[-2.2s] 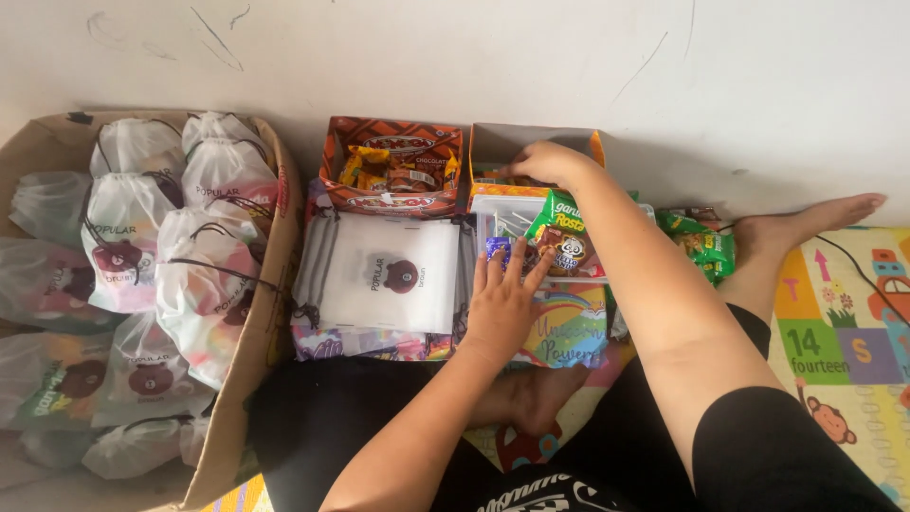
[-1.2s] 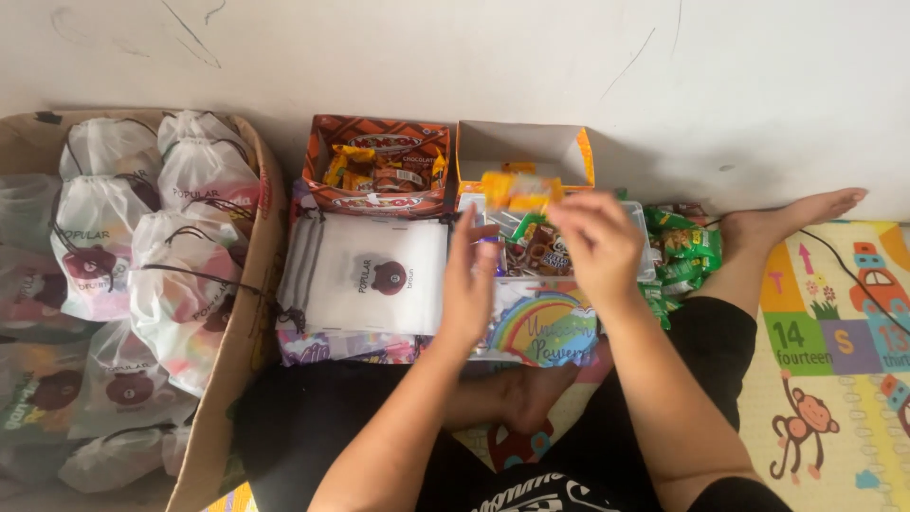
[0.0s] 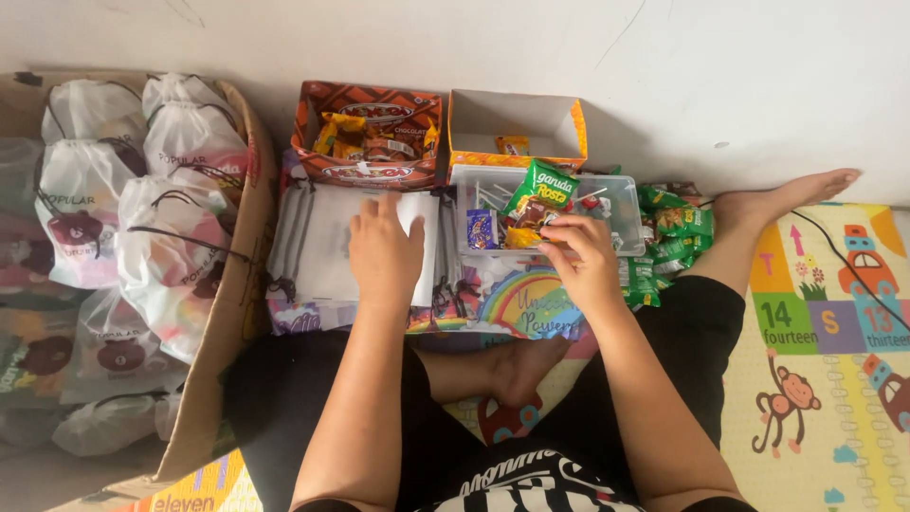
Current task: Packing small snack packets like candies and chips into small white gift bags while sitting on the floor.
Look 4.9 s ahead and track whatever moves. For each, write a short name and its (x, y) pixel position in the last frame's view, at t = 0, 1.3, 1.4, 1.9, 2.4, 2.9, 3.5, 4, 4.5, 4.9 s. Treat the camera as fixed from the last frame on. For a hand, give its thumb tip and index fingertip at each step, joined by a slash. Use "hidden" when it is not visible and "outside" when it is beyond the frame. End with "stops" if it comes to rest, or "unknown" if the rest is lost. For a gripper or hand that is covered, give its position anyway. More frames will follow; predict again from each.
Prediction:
white drawstring gift bag with bear print: (355, 247) (488, 257) (503, 290) (500, 211) (524, 193) (522, 207) (507, 216) (500, 218) (514, 201) (508, 179)
small orange snack packet: (526, 238) (546, 240) stops
green Garuda Rosta packet: (543, 193) (543, 193) (543, 193) (543, 193) (543, 193) (543, 193) (543, 193) (567, 200) (610, 213) (549, 223)
left hand: (422, 223)/(400, 200) (404, 212)/(423, 222) (405, 213)/(426, 212) (464, 240)/(472, 219) (512, 260)/(507, 243) (505, 257)/(508, 244) (454, 231)/(473, 216) (454, 237)/(475, 203) (489, 251)/(487, 189) (501, 257)/(515, 195)
right hand: (537, 242)/(540, 233) (551, 276)/(537, 262) (557, 280)/(551, 261) (552, 236)/(535, 211) (511, 247)/(530, 193) (518, 242)/(528, 192) (541, 239)/(526, 262) (552, 203)/(575, 174) (614, 239)/(705, 213) (540, 250)/(531, 238)

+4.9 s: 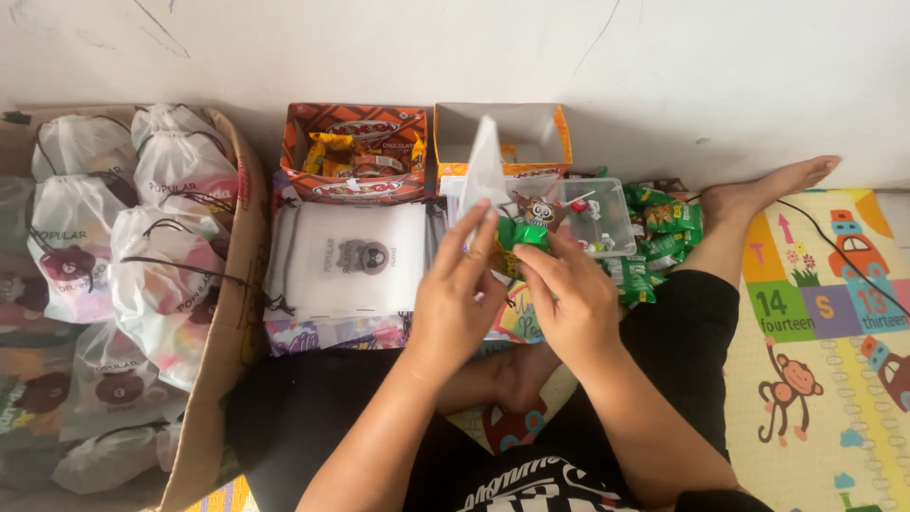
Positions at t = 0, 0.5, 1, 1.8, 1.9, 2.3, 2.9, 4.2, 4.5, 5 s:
white drawstring gift bag with bear print: (486, 192) (479, 216) (508, 233) (525, 263) (495, 240) (394, 188) (427, 197) (503, 232) (517, 239) (518, 256)
green Garuda Rosta packet: (518, 239) (479, 213) (484, 209) (481, 233) (454, 220) (352, 184) (375, 191) (466, 209) (482, 216) (499, 226)
brown panda snack packet: (539, 210) (539, 210) hidden hidden hidden (526, 222) (576, 195) (539, 248) (521, 253) (496, 273)
left hand: (486, 269)/(495, 207) (529, 297)/(559, 255) (561, 320)/(574, 274) (499, 260)/(442, 200) (472, 245)/(412, 197) (354, 194)/(315, 186) (370, 209)/(358, 199) (471, 248)/(424, 197) (497, 272)/(435, 192) (508, 292)/(451, 195)
right hand: (523, 259)/(514, 248) (514, 277)/(511, 261) (524, 271)/(523, 254) (524, 267)/(528, 246) (535, 257)/(534, 239) (536, 230)/(543, 203) (584, 199)/(623, 181) (561, 237)/(574, 235) (542, 266)/(555, 244) (526, 305)/(530, 260)

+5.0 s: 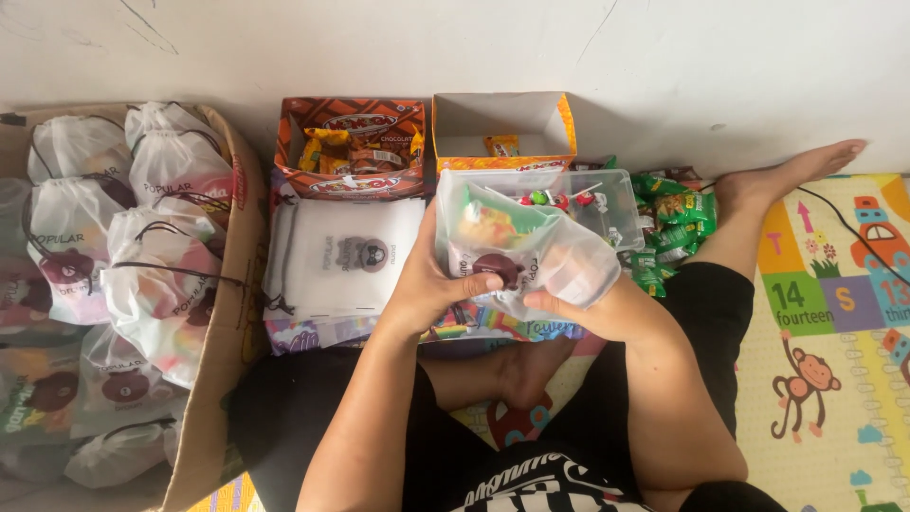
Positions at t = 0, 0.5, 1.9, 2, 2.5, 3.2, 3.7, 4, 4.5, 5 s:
white drawstring gift bag with bear print: (526, 249) (430, 183) (488, 226) (496, 228) (523, 250) (439, 187) (451, 205) (456, 195) (478, 192) (533, 212)
small orange snack packet: hidden hidden (561, 232) (543, 247) hidden hidden hidden hidden hidden hidden
green Garuda Rosta packet: (498, 222) (370, 168) (448, 191) (456, 193) (487, 212) (395, 156) (407, 168) (408, 165) (428, 178) (501, 207)
red lollipop: hidden hidden hidden hidden hidden (563, 204) (564, 208) (624, 197) hidden hidden
left hand: (515, 287)/(457, 186) (391, 216)/(365, 184) (453, 238)/(429, 195) (466, 244)/(436, 193) (503, 270)/(448, 185) (385, 213)/(381, 186) (392, 224)/(399, 204) (399, 222)/(410, 189) (430, 228)/(440, 206) (492, 240)/(408, 181)
right hand: (534, 299)/(538, 253) (569, 223)/(578, 200) (581, 244)/(598, 207) (561, 259)/(568, 238) (541, 249)/(544, 242) (552, 236)/(548, 222) (549, 228)/(546, 223) (634, 208)/(642, 198) (576, 259)/(596, 183) (551, 221)/(545, 220)

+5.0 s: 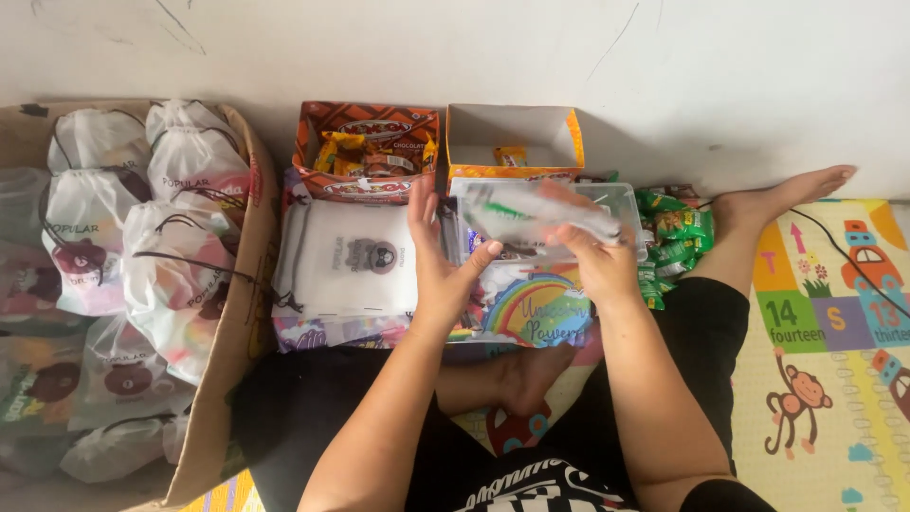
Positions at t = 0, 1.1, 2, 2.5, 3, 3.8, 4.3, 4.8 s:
white drawstring gift bag with bear print: (540, 216) (525, 231) (519, 269) (524, 232) (528, 238) (535, 244) (526, 244) (526, 242)
green Garuda Rosta packet: (509, 210) hidden (522, 300) (504, 234) (517, 244) (527, 260) hidden hidden
left hand: (500, 242)/(419, 183) (444, 227)/(438, 203) (491, 234)/(450, 211) (492, 245)/(473, 190) (495, 244)/(488, 211) (493, 248)/(479, 224) (524, 288)/(515, 243) (530, 276)/(527, 268)
right hand: (558, 225)/(552, 224) (526, 254)/(530, 226) (563, 260)/(536, 222) (559, 250)/(557, 213) (585, 237)/(573, 226) (604, 225)/(580, 237) (545, 266)/(546, 255) (539, 275)/(543, 278)

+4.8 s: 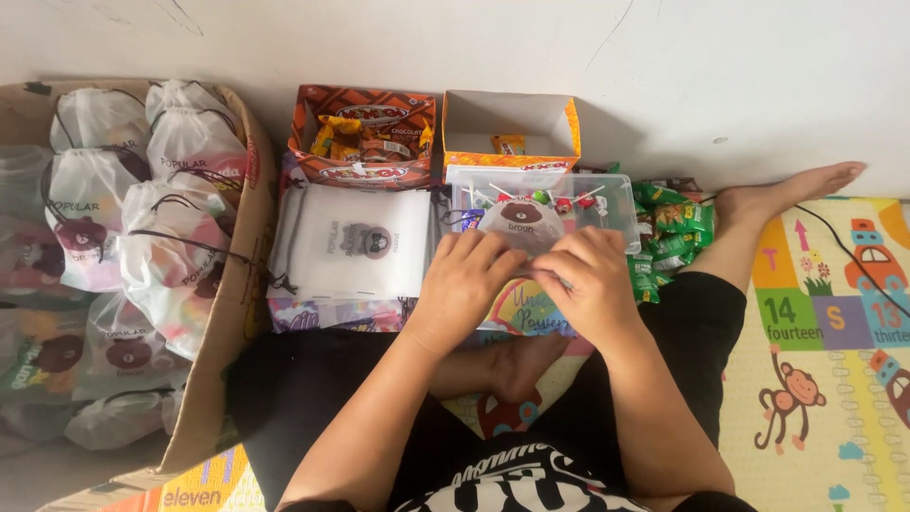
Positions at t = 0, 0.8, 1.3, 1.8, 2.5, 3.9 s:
white drawstring gift bag with bear print: (520, 232) (516, 237) (483, 277) (388, 247) (59, 289) (102, 277)
green Garuda Rosta packet: hidden (505, 255) (471, 303) hidden hidden hidden
left hand: (523, 265)/(520, 257) (474, 255)/(478, 268) (408, 236)/(450, 260) (361, 287)/(346, 223) (60, 321)/(3, 278) (533, 267)/(541, 214)
right hand: (533, 265)/(537, 268) (549, 265)/(550, 274) (515, 318)/(525, 328) (489, 335)/(482, 320) (488, 318)/(482, 305) (614, 283)/(642, 251)

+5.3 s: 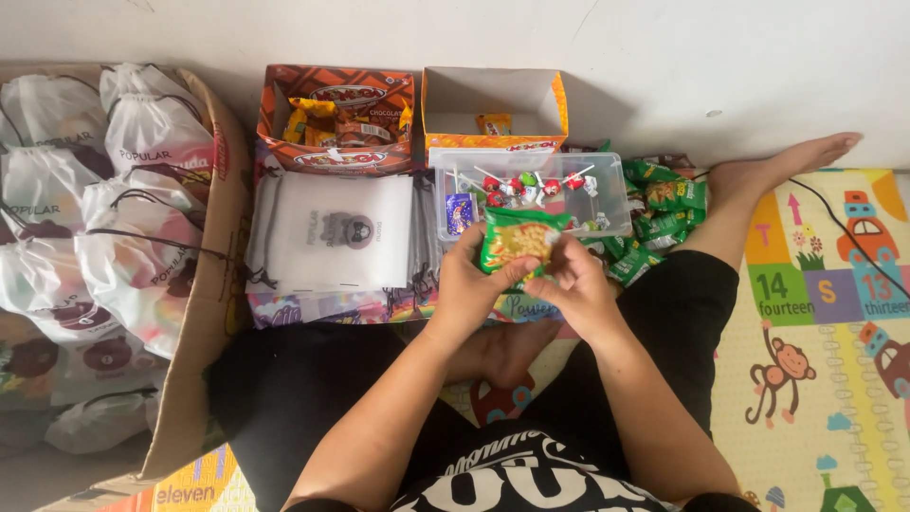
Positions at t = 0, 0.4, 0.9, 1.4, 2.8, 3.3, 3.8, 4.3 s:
green Garuda Rosta packet: (520, 245) (562, 249) (523, 270) (525, 278) (515, 174) stops
brown panda snack packet: hidden hidden hidden hidden (603, 273) (657, 260) (554, 243) (530, 240)
left hand: (543, 268)/(516, 238) (535, 275)/(525, 223) (543, 266)/(525, 251) (502, 251)/(504, 272) (525, 263)/(517, 212) (522, 265)/(519, 213) (553, 271)/(542, 229) (525, 250)/(517, 231)
right hand: (518, 281)/(532, 249) (587, 242)/(625, 183) (558, 255)/(528, 251) (515, 277)/(512, 260) (606, 257)/(623, 245) (666, 251)/(685, 231) (580, 253)/(589, 205) (531, 260)/(560, 222)

